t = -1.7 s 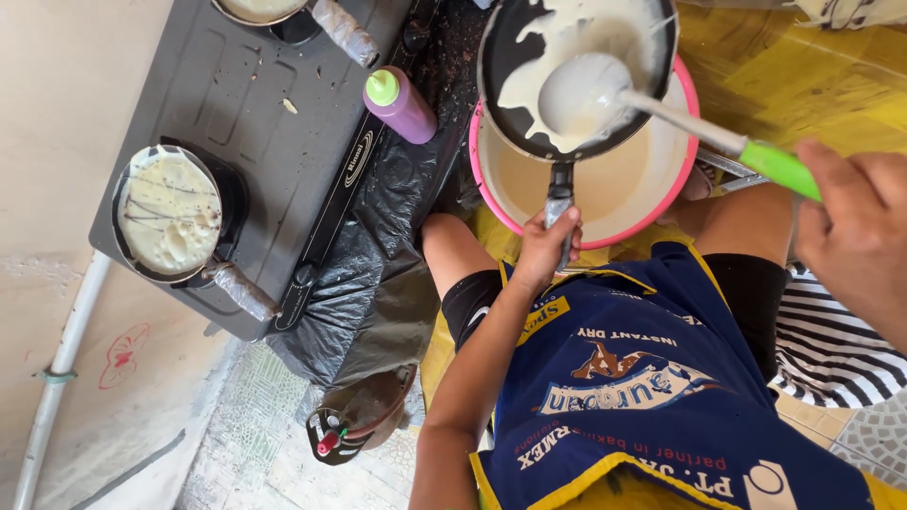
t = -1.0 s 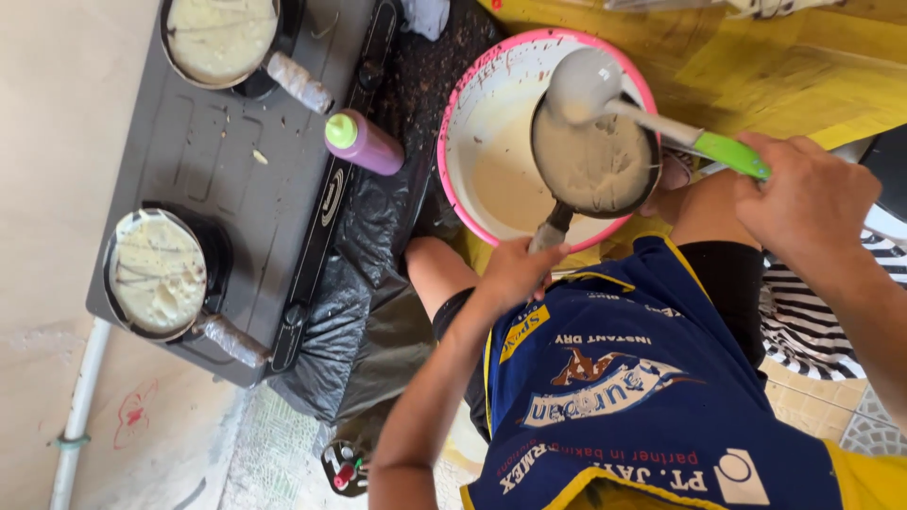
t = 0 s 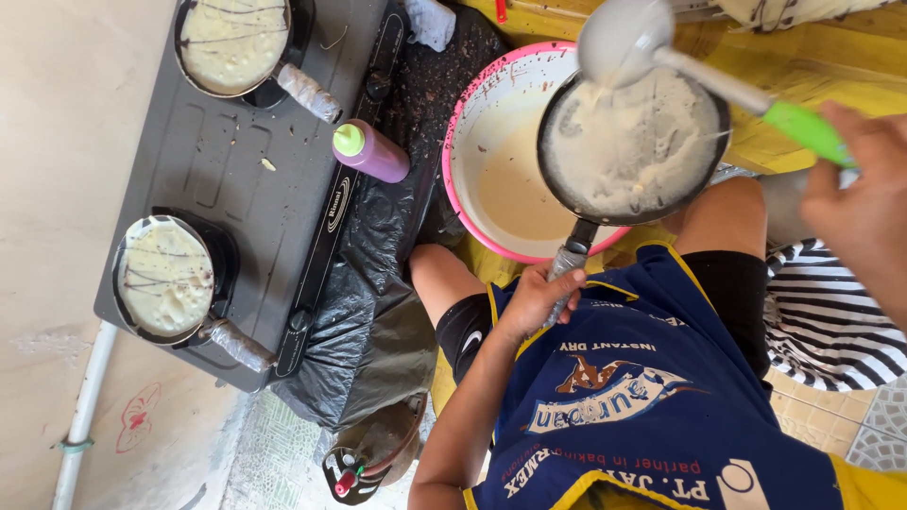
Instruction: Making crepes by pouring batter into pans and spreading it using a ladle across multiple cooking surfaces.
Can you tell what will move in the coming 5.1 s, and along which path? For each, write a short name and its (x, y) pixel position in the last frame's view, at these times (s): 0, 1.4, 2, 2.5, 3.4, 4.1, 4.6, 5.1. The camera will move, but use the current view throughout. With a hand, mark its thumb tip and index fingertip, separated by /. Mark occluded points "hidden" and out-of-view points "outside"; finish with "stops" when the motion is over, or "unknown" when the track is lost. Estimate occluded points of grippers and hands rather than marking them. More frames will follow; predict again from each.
small black frying pan with wrapped handle: (632, 142) (570, 124) (554, 88) (569, 123) (556, 116) (533, 124) (393, 162) (180, 239)
small black frying pan with wrapped handle: (166, 279) (166, 279) (166, 279) (166, 279) (166, 279) (166, 279) (145, 286) outside
ladle with green handle: (716, 81) (623, 214) (620, 205) (634, 260) (615, 237) (619, 240) stops
white batter basin with pink rim: (550, 152) (550, 152) (572, 129) (559, 156) (559, 136) stops
left hand: (581, 273)/(578, 284) (487, 257)/(471, 246) (512, 181)/(492, 186) (504, 215)/(483, 213) (504, 224)/(480, 227) (535, 234)/(526, 234) (446, 285)/(450, 294) (273, 349)/(305, 345)
right hand: (837, 154)/(836, 106) (657, 230)/(652, 219) (623, 208)/(639, 188) (615, 256)/(616, 247) (600, 229)/(604, 236) (557, 225)/(549, 189) (218, 321)/(253, 317) (126, 305)/(144, 318)

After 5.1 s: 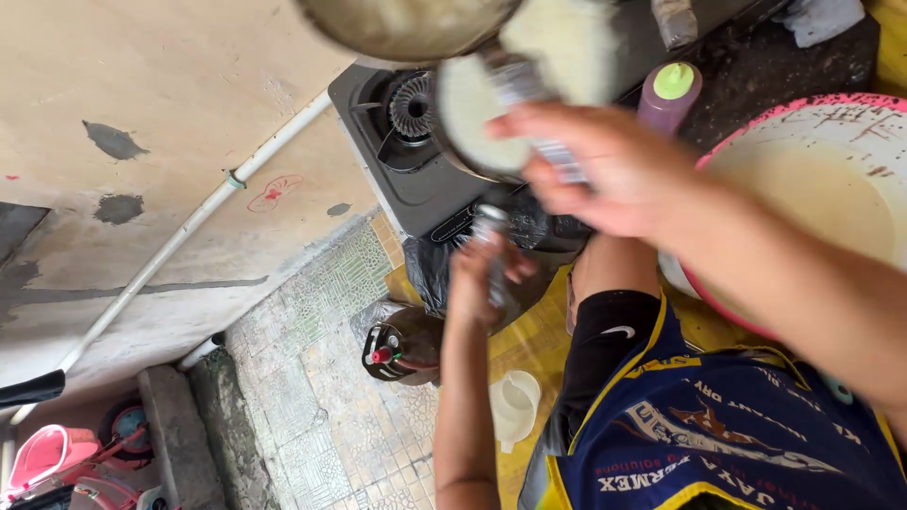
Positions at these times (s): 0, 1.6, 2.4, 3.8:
small black frying pan with wrapped handle: (531, 78) (434, 118) stops
small black frying pan with wrapped handle: (408, 17) hidden (594, 218) outside
purple squeeze bottle with green cap: (669, 96) (669, 96) (698, 132) outside
left hand: (496, 231)/(514, 248) (719, 257)/(692, 229) (574, 353)/(575, 348) (763, 362)/(738, 377)

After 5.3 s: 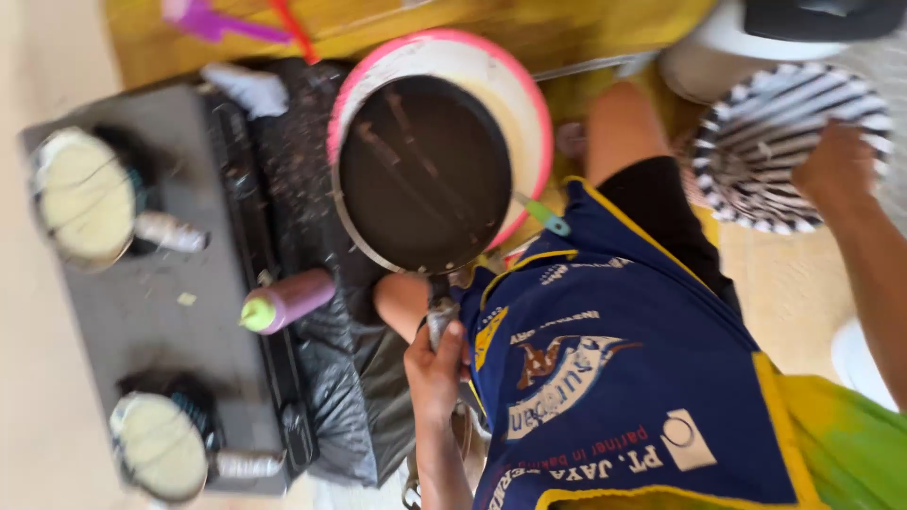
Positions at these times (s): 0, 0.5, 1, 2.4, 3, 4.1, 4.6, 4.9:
small black frying pan with wrapped handle: (424, 174) (388, 202) (386, 207) (373, 154) (447, 157) (495, 127) (454, 153) (460, 153)
ladle with green handle: (541, 214) (513, 191) (534, 117) (423, 125) (490, 113) (505, 89) (516, 86) (514, 94)
left hand: (453, 327)/(461, 334) (433, 309)/(440, 340) (423, 305)/(431, 326) (439, 268)/(457, 270) (428, 218)/(446, 248) (490, 271)/(501, 286) (453, 271)/(462, 288) (457, 270)/(466, 286)
right hand: (813, 170)/(818, 140) (520, 227)/(536, 193) (590, 93)/(594, 96) (526, 126)/(488, 99) (569, 122)/(556, 84) (610, 115)/(585, 74) (603, 112)/(587, 78) (595, 116)/(586, 77)

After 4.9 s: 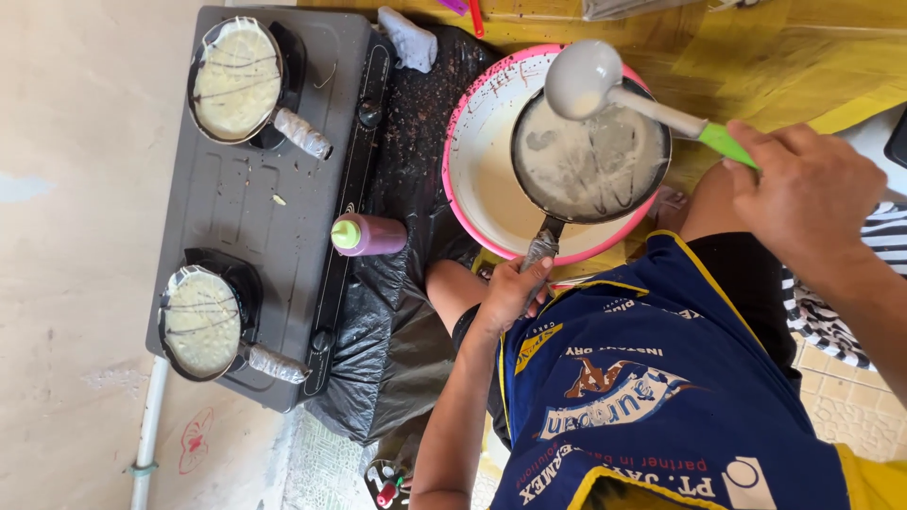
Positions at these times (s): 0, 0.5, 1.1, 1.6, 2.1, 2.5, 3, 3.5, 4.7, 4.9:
small black frying pan with wrapped handle: (591, 150) (550, 137) (552, 107) (508, 120) (458, 146) (486, 199) (168, 95) (178, 80) (220, 106) (220, 106)
small black frying pan with wrapped handle: (237, 81) (237, 81) (237, 81) (237, 81) (237, 81) (237, 81) outside (642, 38) (394, 104) (286, 247)
ladle with green handle: (660, 112) (644, 178) (629, 182) (632, 187) (641, 199) (646, 201) stops
left hand: (546, 259)/(546, 278) (492, 249)/(471, 265) (483, 247)/(456, 261) (474, 254)/(457, 267) (488, 255)/(471, 270) (533, 272)/(538, 298) (334, 147)/(359, 163) (259, 156)/(303, 137) (585, 229)/(555, 198) (469, 319)/(454, 308)
right hand: (743, 155)/(751, 115) (694, 199)/(688, 185) (666, 199)/(667, 203) (666, 204)/(674, 191) (661, 206)/(682, 191) (316, 126)/(337, 118) (347, 48)/(331, 61) (759, 163)/(741, 173) (576, 179)/(538, 227) (479, 255)/(486, 256)

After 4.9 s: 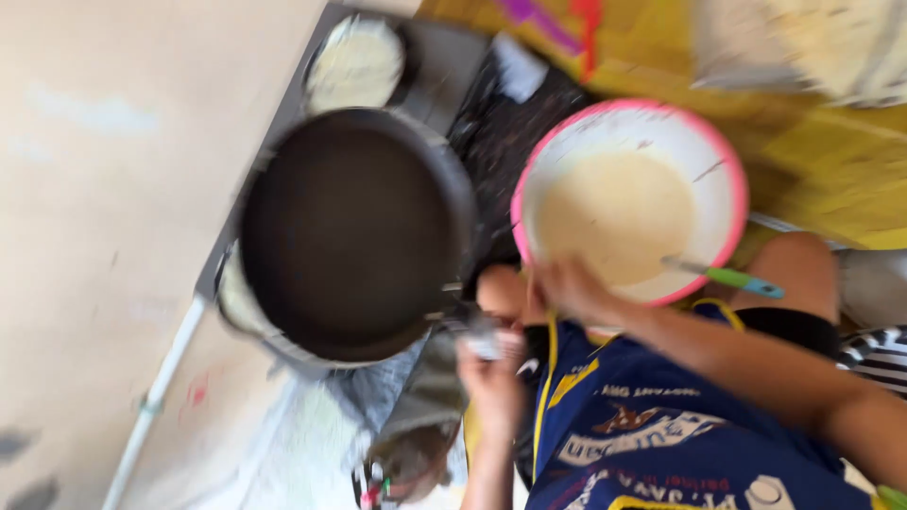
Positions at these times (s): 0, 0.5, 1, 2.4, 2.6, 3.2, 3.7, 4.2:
small black frying pan with wrapped handle: (354, 234) (384, 296) (629, 246) (457, 217) (551, 222) (568, 189) (594, 181) (564, 188)
ladle with green handle: (723, 276) (723, 276) (723, 276) (723, 276) (691, 264) (715, 202) (680, 198) (667, 152)
purple squeeze bottle with green cap: (423, 229) (451, 207) (700, 225) hidden (423, 233) stops
left hand: (514, 343)/(499, 329) (447, 412)/(453, 421) (604, 345)/(594, 369) (497, 370)/(492, 369) (541, 341)/(537, 355) (532, 277)/(510, 288) (549, 249)/(548, 278) (529, 283)/(546, 303)
right hand: (531, 284)/(536, 286) (451, 216)/(454, 175) (671, 258)/(703, 216) (581, 253)/(578, 240) (723, 274)/(735, 265) (808, 211)/(809, 202) (781, 216)/(771, 186) (787, 180)/(761, 151)

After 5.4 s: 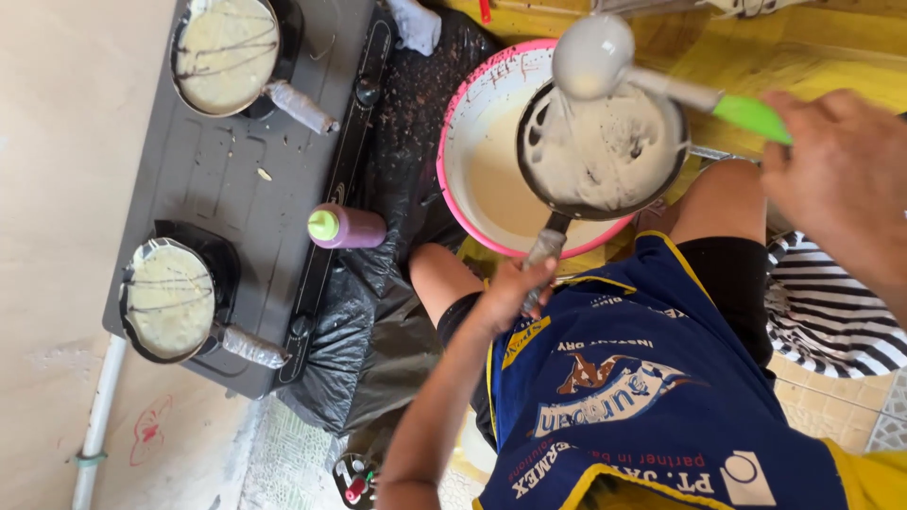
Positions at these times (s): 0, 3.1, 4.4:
small black frying pan with wrapped handle: (602, 143) (599, 98) (521, 110)
ladle with green handle: (673, 89) (806, 13) (622, 205)
left hand: (553, 263)/(551, 281) (544, 241)/(538, 260) (494, 239)/(476, 248)
right hand: (785, 139)/(777, 92) (846, 71)/(873, 26) (639, 223)/(663, 196)

